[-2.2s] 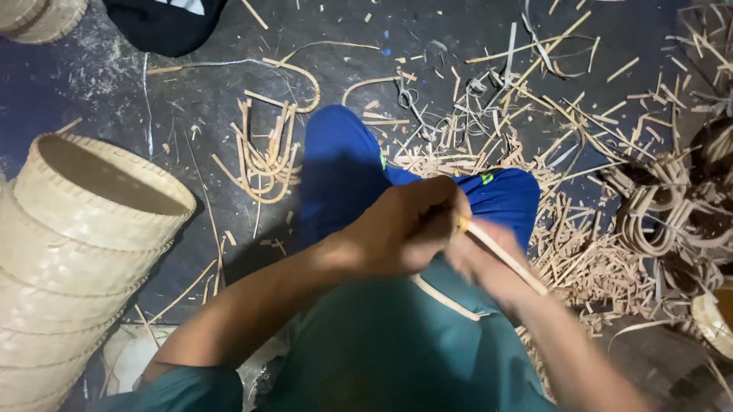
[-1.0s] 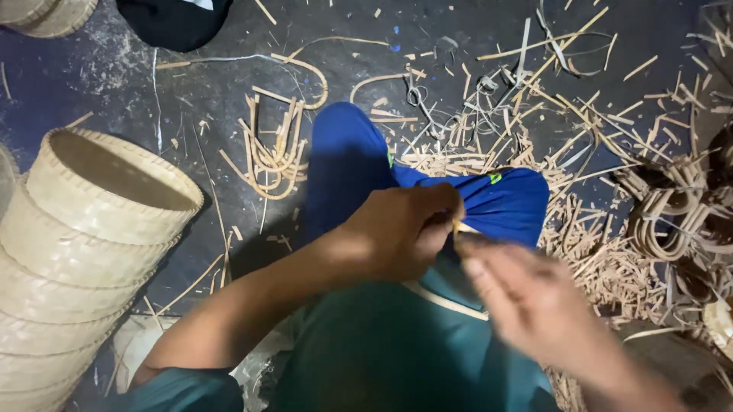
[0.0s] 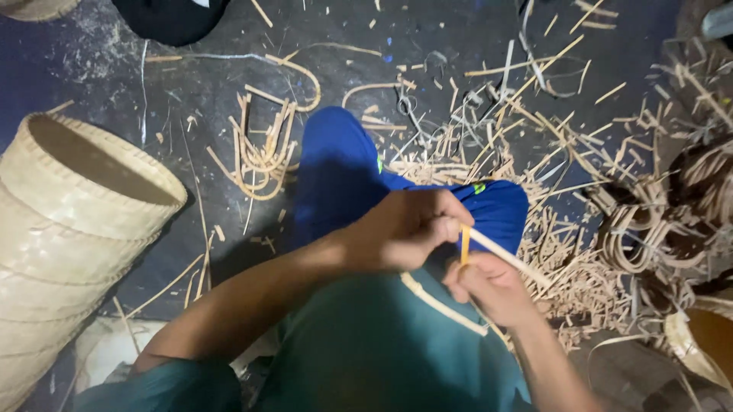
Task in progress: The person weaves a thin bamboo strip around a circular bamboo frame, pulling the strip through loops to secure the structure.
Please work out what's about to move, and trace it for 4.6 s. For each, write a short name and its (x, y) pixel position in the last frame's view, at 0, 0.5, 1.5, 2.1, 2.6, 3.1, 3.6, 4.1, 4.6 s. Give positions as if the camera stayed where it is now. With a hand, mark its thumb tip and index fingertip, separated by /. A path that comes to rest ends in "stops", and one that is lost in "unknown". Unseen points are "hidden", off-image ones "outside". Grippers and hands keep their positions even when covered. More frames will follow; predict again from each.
U-shaped bamboo frame: (441, 232) (439, 231) (546, 229) outside (297, 20) (443, 222) (443, 227) (453, 233) (451, 232)
thin bamboo strip: (465, 250) (481, 208) (548, 248) (488, 157) (492, 156) (602, 148) (548, 138) (554, 148) (495, 162)
left hand: (449, 226)/(461, 225) (454, 232)/(451, 234) (538, 241)/(580, 232) (343, 7)/outside outside (460, 220)/(460, 217) (455, 222)/(455, 218) (456, 227)/(456, 227) (456, 227)/(459, 227)
right hand: (461, 272)/(451, 282) (495, 211)/(490, 205) (539, 261)/(532, 241) (590, 316)/(577, 313) (582, 319)/(577, 312) (529, 220)/(531, 216) (513, 203)/(505, 205) (514, 210)/(499, 215) (497, 226)/(488, 225)

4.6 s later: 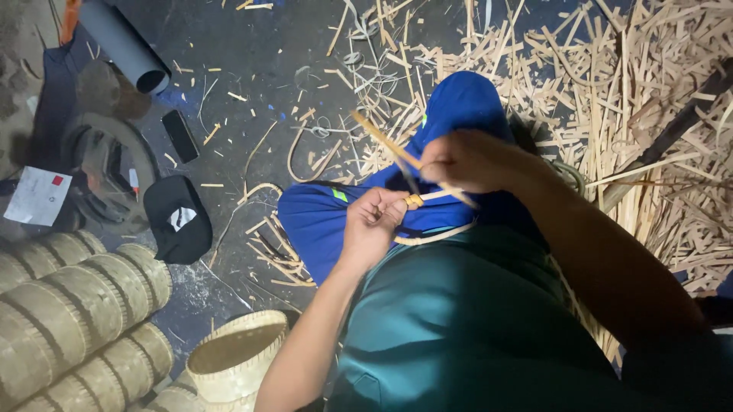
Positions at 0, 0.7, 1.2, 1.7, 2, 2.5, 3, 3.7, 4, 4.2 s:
thin bamboo strip: (372, 128) (361, 103) (461, 81) (479, 74) (473, 72) (474, 83) (370, 293) (336, 324) (366, 298) (359, 311)
left hand: (403, 201)/(407, 198) (408, 203)/(410, 203) (403, 203)/(406, 199) (403, 201)/(406, 198) (408, 204)/(413, 202) (413, 197)/(417, 196) (418, 196)/(423, 196) (413, 196)/(418, 195) (413, 200)/(418, 198) (416, 203)/(421, 200)
right hand: (429, 171)/(429, 171) (422, 197)/(430, 189) (447, 144)/(451, 153) (452, 157)/(450, 169) (435, 183)/(435, 194) (419, 231)/(416, 221) (375, 350)/(365, 344) (377, 312)/(377, 303) (365, 403)/(358, 376) (427, 230)/(441, 218)

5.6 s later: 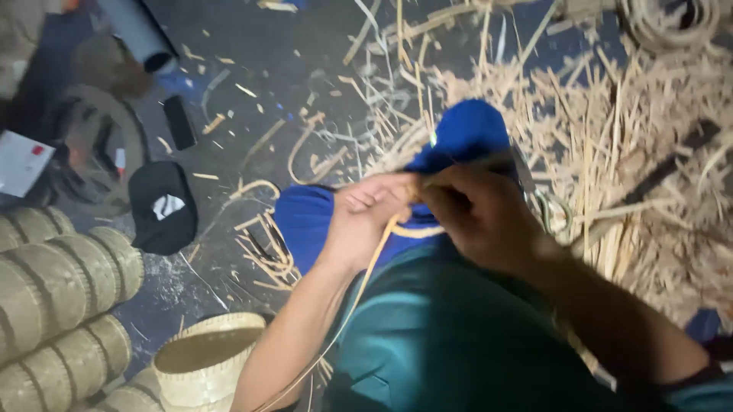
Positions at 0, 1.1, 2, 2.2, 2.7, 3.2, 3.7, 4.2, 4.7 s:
U-shaped bamboo frame: (403, 206) (396, 183) (401, 205) (407, 208) (398, 213) (434, 212) (405, 260) (388, 288) (377, 306)
thin bamboo strip: (361, 292) (370, 317) (321, 361) (331, 365) (358, 380) (374, 392) (691, 56) (465, 249) (377, 325)
left hand: (404, 197)/(413, 184) (385, 192)/(390, 165) (388, 228)/(395, 199) (389, 224)/(402, 196) (375, 236)/(391, 204) (422, 240)/(426, 208) (273, 233)/(249, 210) (331, 291)/(343, 265) (377, 308)/(380, 300)
right hand: (432, 203)/(431, 200) (417, 193)/(411, 182) (418, 215)/(416, 222) (423, 222)/(414, 229) (419, 220)/(422, 211) (438, 219)/(437, 220) (518, 48)/(508, 49) (400, 258)/(407, 246) (395, 312)/(418, 296)

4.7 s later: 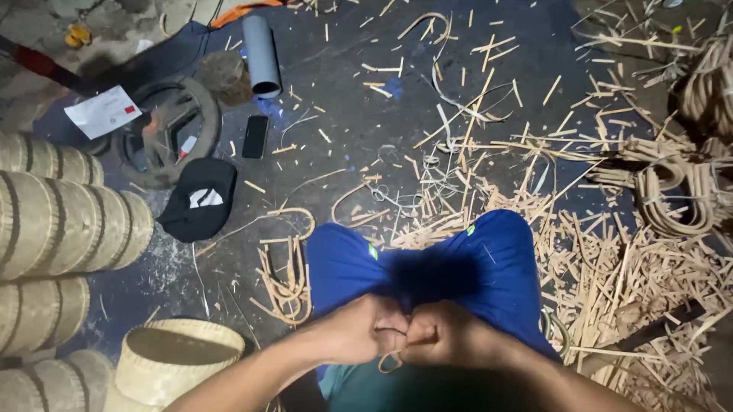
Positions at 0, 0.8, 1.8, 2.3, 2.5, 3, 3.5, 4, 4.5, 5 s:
U-shaped bamboo frame: (395, 343) (441, 359) (432, 343) (425, 364) (441, 377) (452, 241) (438, 238) (356, 247) (332, 302) (333, 289)
thin bamboo strip: (389, 362) (427, 377) (419, 378) (433, 327) (439, 306) (456, 247) (444, 242) (374, 266) (325, 315) (332, 294)
left hand: (401, 342)/(403, 338) (405, 370)/(409, 373) (384, 381)/(399, 367) outside/(377, 394) (378, 411)/(376, 390) (460, 262)/(448, 226) (447, 259)/(431, 232) (345, 246)/(343, 231) (306, 273)/(315, 283) (306, 246)/(317, 263)
right hand: (407, 356)/(431, 348) (474, 374)/(495, 370) (441, 395)/(473, 387) outside outside (445, 273)/(446, 285) (433, 277)/(438, 284) (387, 270)/(397, 268) (328, 325)/(333, 318) (331, 298)/(342, 301)

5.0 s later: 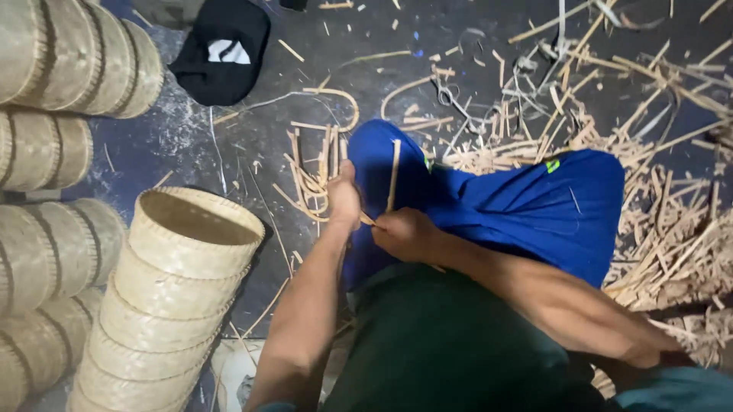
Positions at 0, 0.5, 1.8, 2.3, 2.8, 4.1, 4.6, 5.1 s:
U-shaped bamboo frame: (372, 217) (367, 197) (615, 162) (627, 159) (613, 187) (317, 181) stops
thin bamboo strip: (373, 225) (357, 208) (624, 94) (641, 45) (641, 100) (594, 82) (617, 105) (497, 239)
scissors: hidden hidden (616, 284) (663, 284) (716, 280) (584, 290) hidden hidden
left hand: (347, 163)/(357, 185) (334, 199)/(346, 198) (536, 185)/(530, 161) (550, 191)/(545, 168) (530, 212)/(528, 188) (271, 194)/(265, 193) (283, 208)/(277, 203) (493, 213)/(497, 207)
right hand: (376, 232)/(386, 236) (394, 225)/(409, 226) (569, 290)/(575, 293) (568, 298)/(608, 257) (560, 286)/(607, 236) (577, 308)/(577, 301) (591, 167)/(589, 167) (544, 274)/(537, 264)

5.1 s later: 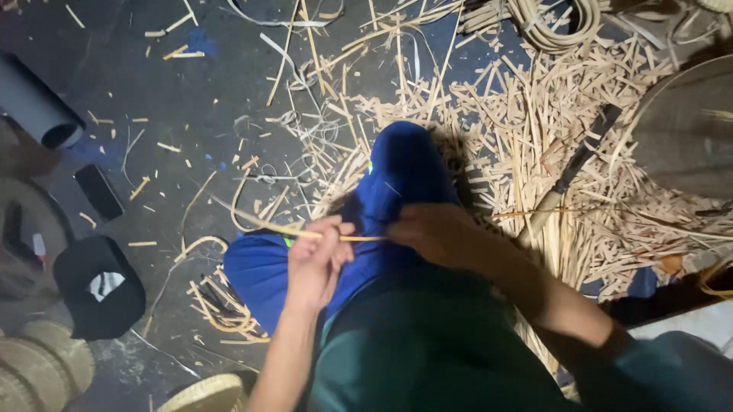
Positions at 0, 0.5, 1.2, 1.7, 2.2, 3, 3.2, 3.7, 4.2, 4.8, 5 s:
thin bamboo strip: (361, 238) (356, 241) (369, 245) (321, 210) (404, 160) (432, 117) (375, 151) (444, 175) (392, 210) (406, 202) (408, 205)
U-shaped bamboo frame: (236, 204) (236, 204) (236, 204) (236, 204) (236, 204) (235, 174) (236, 202) (365, 214) (353, 224) stops
left hand: (327, 231)/(332, 220) (277, 236)/(283, 230) (315, 220)/(316, 217) (323, 204)/(330, 198) (292, 185)/(291, 183) (233, 183)/(237, 178) (234, 206)/(240, 197) (371, 215)/(372, 208) (360, 214)/(360, 207) (359, 230)/(353, 211) (363, 230)/(357, 212)
right hand: (410, 239)/(401, 235) (506, 170)/(503, 161) (410, 99)/(413, 113) (353, 224)/(350, 214) (414, 180)/(412, 176) (431, 146)/(429, 141) (372, 172)/(370, 162) (460, 187)/(459, 185) (526, 109)/(528, 111) (418, 203)/(409, 200) (418, 208)/(409, 205)

